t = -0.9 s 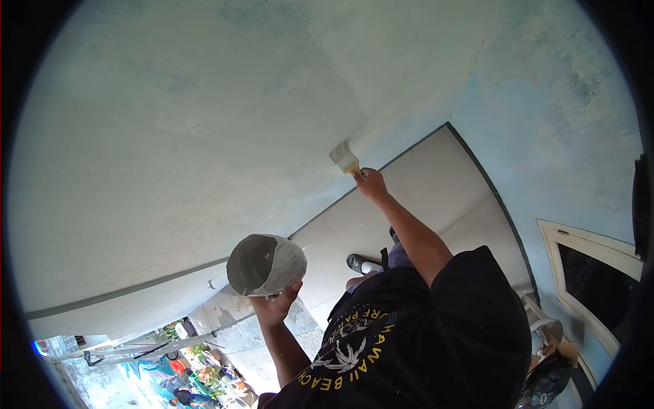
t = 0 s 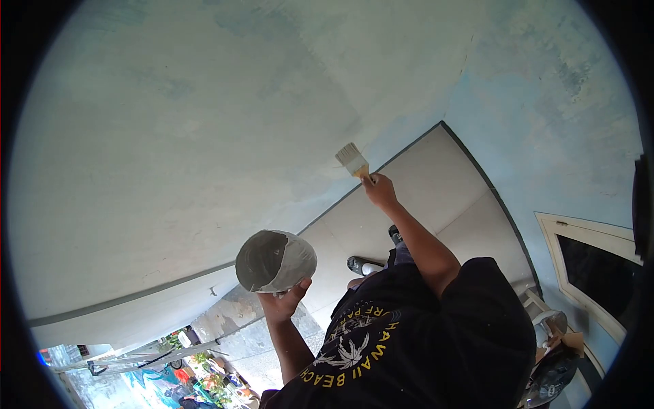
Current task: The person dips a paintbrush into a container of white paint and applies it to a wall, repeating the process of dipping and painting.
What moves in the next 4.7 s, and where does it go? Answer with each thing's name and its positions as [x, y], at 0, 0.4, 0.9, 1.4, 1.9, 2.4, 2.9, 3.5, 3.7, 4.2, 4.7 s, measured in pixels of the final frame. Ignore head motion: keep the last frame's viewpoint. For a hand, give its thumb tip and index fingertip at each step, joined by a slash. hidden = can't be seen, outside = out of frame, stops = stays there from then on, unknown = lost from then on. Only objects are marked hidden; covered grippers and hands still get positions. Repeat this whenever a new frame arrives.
wooden-handled paintbrush: [357, 165] [356, 161] [348, 149] [348, 145] [344, 166] [342, 153] [347, 156] [335, 170] [356, 178] [323, 173] [324, 184]
paint-coated plastic container: [276, 262] [283, 259] [278, 259] [281, 254] [279, 250] [255, 253] [241, 260] [240, 277] [239, 281] [241, 286] [235, 288]
left hand: [305, 280]/[269, 250] [311, 277]/[278, 246] [307, 278]/[272, 250] [310, 270]/[277, 242] [308, 269]/[276, 239] [277, 274]/[254, 242] [255, 284]/[244, 250] [249, 303]/[246, 267] [247, 306]/[245, 272] [250, 311]/[248, 277] [245, 312]/[240, 278]
right hand: [361, 174]/[367, 183] [359, 171]/[365, 181] [355, 166]/[362, 176] [354, 157]/[361, 169] [351, 177]/[360, 186] [349, 164]/[356, 176] [348, 169]/[356, 179] [339, 182]/[351, 184] [360, 191]/[363, 197] [325, 183]/[337, 189] [329, 194]/[340, 208]

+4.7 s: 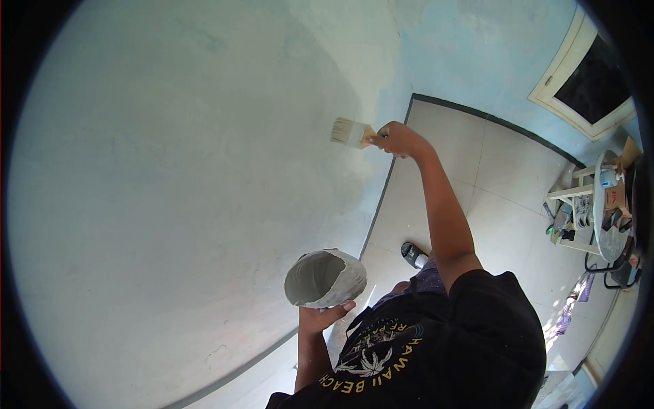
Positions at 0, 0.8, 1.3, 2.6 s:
wooden-handled paintbrush: [358, 135] [347, 127] [338, 136] [508, 59]
paint-coated plastic container: [325, 278] [323, 275] [308, 275] [416, 112]
left hand: [353, 303]/[325, 263] [349, 300]/[324, 262] [335, 296]/[305, 262] [449, 139]/[362, 98]
right hand: [368, 139]/[385, 150] [357, 136]/[374, 139] [353, 143]/[365, 145] [572, 37]/[545, 14]

